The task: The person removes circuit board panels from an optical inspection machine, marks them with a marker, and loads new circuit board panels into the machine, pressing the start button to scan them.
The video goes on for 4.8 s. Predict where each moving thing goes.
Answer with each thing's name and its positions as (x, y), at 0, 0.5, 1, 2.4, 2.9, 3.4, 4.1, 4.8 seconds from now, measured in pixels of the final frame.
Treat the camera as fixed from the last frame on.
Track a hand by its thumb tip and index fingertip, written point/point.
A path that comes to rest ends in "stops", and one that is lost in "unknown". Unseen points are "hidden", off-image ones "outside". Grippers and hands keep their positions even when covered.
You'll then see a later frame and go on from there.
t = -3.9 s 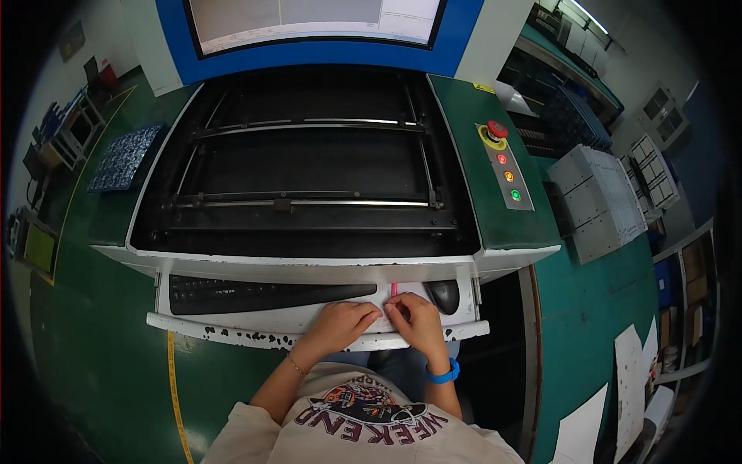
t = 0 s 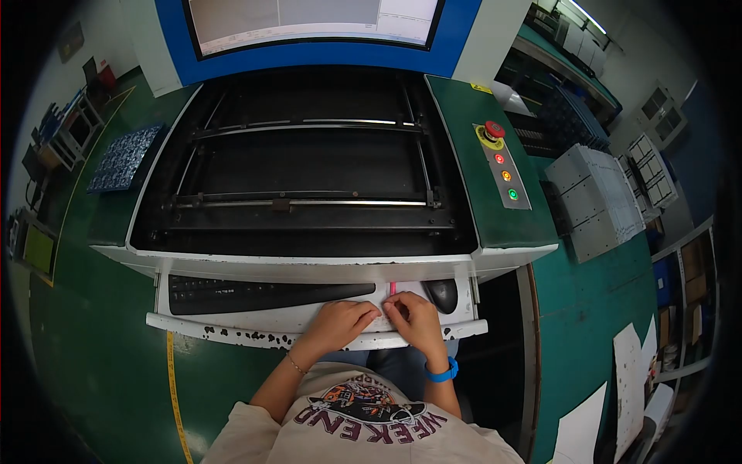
blue circuit board panel: hidden hidden hidden hidden hidden (630, 413) (630, 413) (624, 372)

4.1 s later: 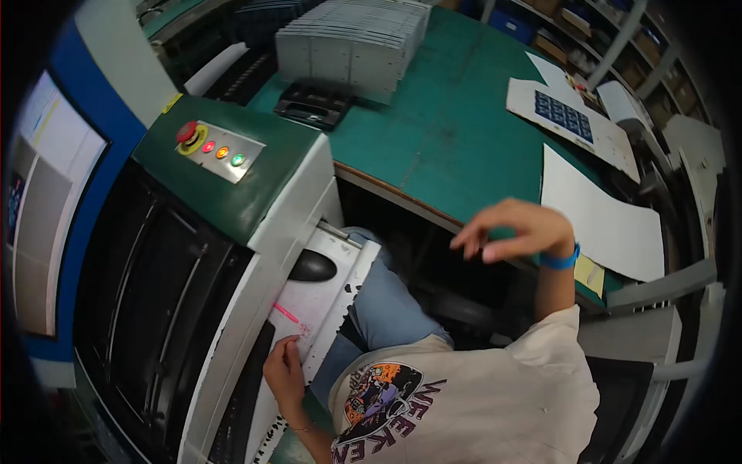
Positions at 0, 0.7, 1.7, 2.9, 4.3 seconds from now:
blue circuit board panel: (563, 117) (550, 120) (204, 450) (130, 369) (129, 376)
left hand: (294, 343)/(298, 340) (287, 342)/(291, 341) (256, 433)/(225, 407) (256, 405)/(261, 408) (293, 338)/(294, 344)
right hand: (483, 253)/(460, 243) (527, 123)/(539, 118) (200, 338)/(196, 334) (133, 333)/(133, 310) (259, 212)/(247, 190)

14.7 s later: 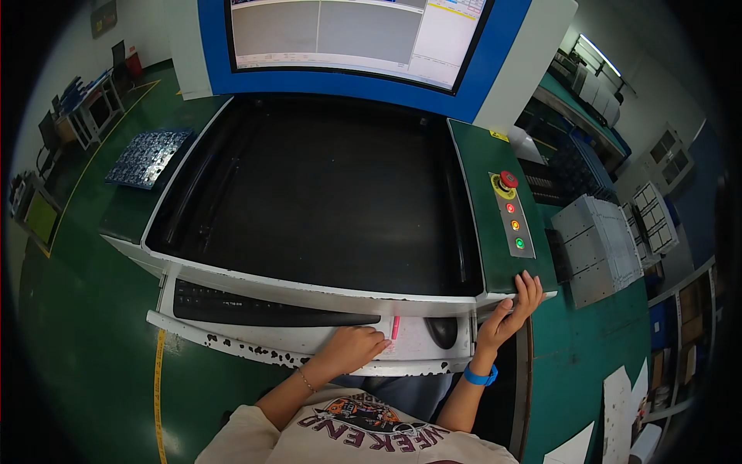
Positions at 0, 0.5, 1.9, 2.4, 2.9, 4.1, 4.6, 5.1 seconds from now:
blue circuit board panel: hidden hidden hidden hidden hidden (247, 181) (247, 183) (380, 179)

